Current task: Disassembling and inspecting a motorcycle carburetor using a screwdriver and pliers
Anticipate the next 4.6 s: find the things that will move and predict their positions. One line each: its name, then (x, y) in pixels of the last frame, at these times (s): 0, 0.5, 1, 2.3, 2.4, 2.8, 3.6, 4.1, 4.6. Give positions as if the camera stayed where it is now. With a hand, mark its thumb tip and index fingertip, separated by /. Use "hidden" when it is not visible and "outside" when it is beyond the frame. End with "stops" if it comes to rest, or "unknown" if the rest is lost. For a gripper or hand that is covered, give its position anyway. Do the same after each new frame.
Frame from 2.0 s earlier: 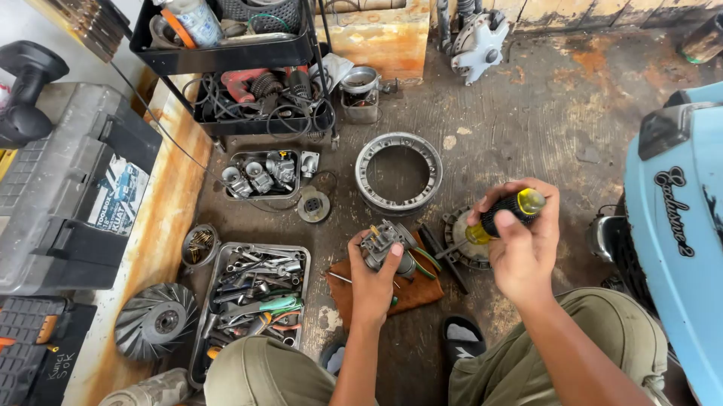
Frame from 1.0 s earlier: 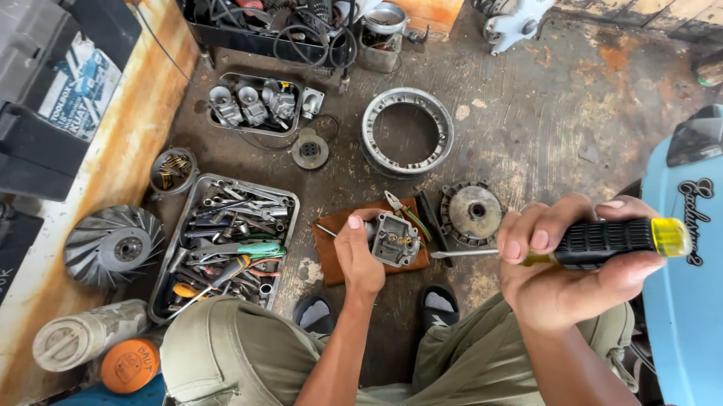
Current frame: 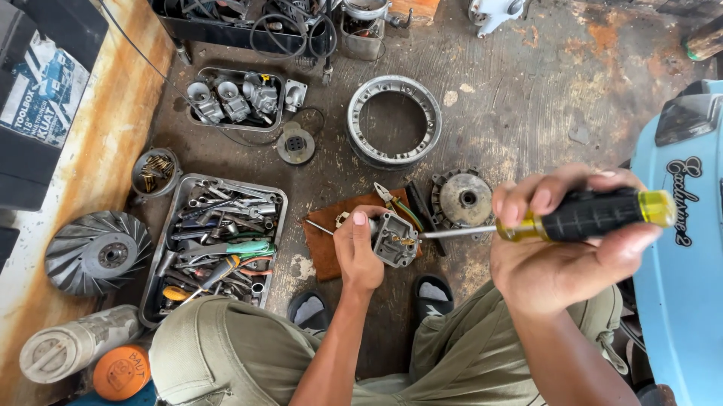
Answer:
black and yellow screwdriver: (578, 217) (519, 204) (517, 203) (517, 232) (518, 226) (523, 237) (465, 186) (461, 169) (499, 177)
left hand: (359, 216)/(388, 216) (360, 213)/(378, 209) (361, 214)/(378, 209) (352, 224)/(372, 218) (353, 225)/(372, 218) (358, 225)/(381, 219) (351, 216)/(373, 217) (358, 217)/(383, 214) (358, 215)/(384, 209)
right hand: (649, 233)/(591, 186) (549, 195)/(547, 172) (547, 194)/(545, 171) (528, 214)/(536, 210) (537, 206)/(538, 203) (533, 233)/(539, 214) (440, 207)/(467, 142) (412, 212)/(418, 166) (423, 202)/(436, 186)

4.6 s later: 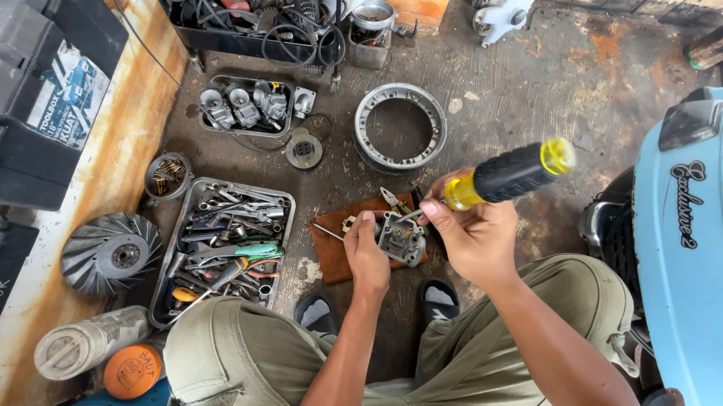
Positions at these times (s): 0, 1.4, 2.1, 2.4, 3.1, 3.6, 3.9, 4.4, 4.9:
black and yellow screwdriver: (504, 178) (463, 173) (458, 175) (473, 173) (459, 179) (463, 177) (461, 179) (476, 179) (470, 181)
right hand: (430, 202)/(442, 187) (418, 210)/(421, 193) (417, 214)/(417, 200) (419, 212)/(423, 198) (422, 218)/(426, 199) (422, 216)/(430, 198) (423, 214)/(428, 201) (421, 213)/(430, 205) (422, 213)/(431, 207)

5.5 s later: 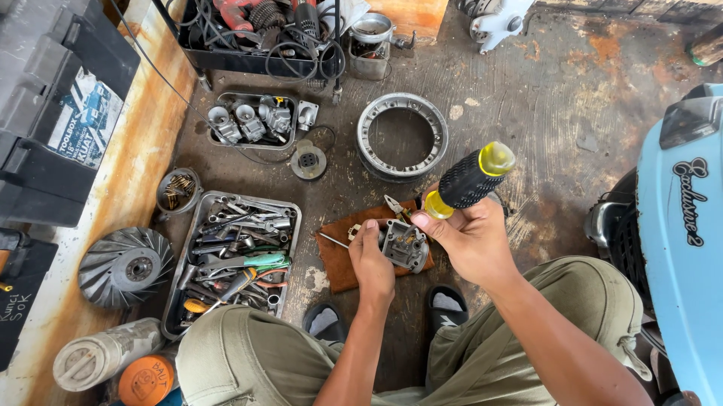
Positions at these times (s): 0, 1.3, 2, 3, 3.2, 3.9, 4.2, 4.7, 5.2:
grey metal carburetor body: (403, 246) (401, 244) (399, 245) (399, 246) (397, 245) (391, 243) (392, 238) (359, 225) (343, 229)
black and yellow screwdriver: (464, 183) (447, 189) (462, 181) (492, 173) (455, 164) (380, 206) (390, 197) (415, 153) (391, 209)
left hand: (369, 226)/(394, 220) (369, 225)/(386, 219) (366, 226)/(382, 220) (362, 230)/(382, 227) (362, 227)/(383, 219) (363, 223)/(375, 210) (359, 223)/(382, 216) (327, 214)/(335, 207) (305, 219)/(312, 214)
right hand: (421, 218)/(425, 210) (421, 220)/(417, 208) (420, 217)/(419, 207) (430, 208)/(424, 198) (442, 204)/(435, 197) (402, 237)/(408, 233) (404, 230)/(402, 233) (410, 203)/(411, 200) (407, 229)/(415, 236)

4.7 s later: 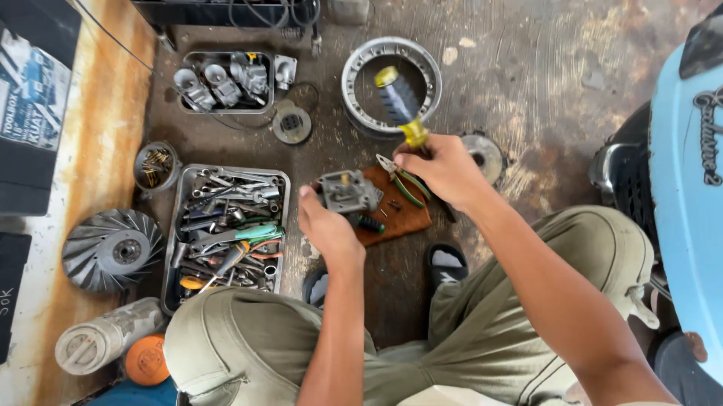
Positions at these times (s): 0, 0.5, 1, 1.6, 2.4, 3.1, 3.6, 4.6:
grey metal carburetor body: (347, 192) (331, 197) (344, 199) (370, 203) (394, 206) stops
black and yellow screwdriver: (401, 107) (383, 171) (389, 104) (552, 114) (558, 146) (548, 157) (547, 157) (553, 161)
left hand: (311, 183)/(321, 174) (288, 190)/(296, 184) (297, 186)/(309, 183) (326, 189)/(357, 179) (362, 185)/(384, 185) (364, 186)/(389, 185) stops
right hand: (399, 163)/(401, 160) (401, 191)/(410, 197) (398, 129)/(408, 117) (514, 152)/(489, 120) (507, 139)/(503, 151) (492, 151)/(498, 159) (491, 154)/(496, 159) (494, 159)/(501, 159)

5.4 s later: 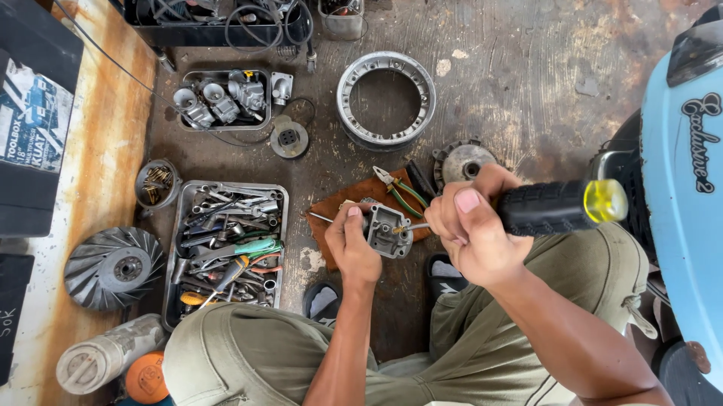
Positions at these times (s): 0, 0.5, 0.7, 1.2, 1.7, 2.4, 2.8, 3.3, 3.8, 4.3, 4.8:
black and yellow screwdriver: (538, 210) (510, 184) (491, 165) (468, 137) (454, 143) (452, 146) (440, 153) (443, 148) (451, 145) (459, 150) (499, 125)
left hand: (355, 213)/(379, 212) (350, 209)/(372, 208) (348, 209)/(369, 208) stops
right hand: (467, 198)/(482, 218) (438, 198)/(467, 173) (430, 193)/(460, 162) (406, 203)/(409, 142) (407, 196)/(409, 182) (407, 192)/(406, 181) (402, 199)/(404, 180) (404, 195)/(406, 175) (407, 193)/(408, 172) (407, 198)/(411, 181) (423, 180)/(420, 174)

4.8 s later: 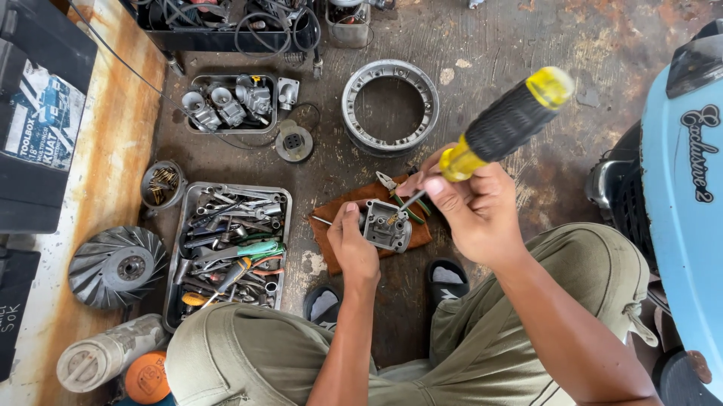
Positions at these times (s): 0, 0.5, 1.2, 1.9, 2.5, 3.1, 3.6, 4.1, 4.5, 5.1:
grey metal carburetor body: (385, 226) (380, 223) (379, 226) (350, 214) (352, 217) (370, 220) (353, 215) (335, 218) (337, 218) (354, 217)
black and yellow screwdriver: (503, 126) (392, 177) (375, 190) (387, 176) (396, 136) (476, 111) (424, 126) (385, 196) (385, 202) (385, 202)
green-handled pliers: (398, 192) (398, 192) (398, 192) (398, 192) (398, 192) (398, 192) (398, 192) (398, 192) (381, 156) (371, 184)
left hand: (352, 206)/(372, 204) (341, 205)/(362, 203) (342, 202)/(360, 204) (310, 204)/(315, 200) (314, 203)/(323, 197) (331, 203)/(333, 201) (317, 195)/(325, 191) (295, 206)/(303, 203) (298, 208)/(306, 202) (316, 209)/(329, 203)
right hand: (427, 179)/(425, 174) (390, 219)/(396, 214) (393, 215)/(395, 215) (400, 194)/(405, 199) (395, 162)/(398, 158) (452, 155)/(439, 128) (411, 157)/(417, 153) (393, 213)/(403, 205) (401, 210)/(409, 203) (394, 194)/(405, 192)

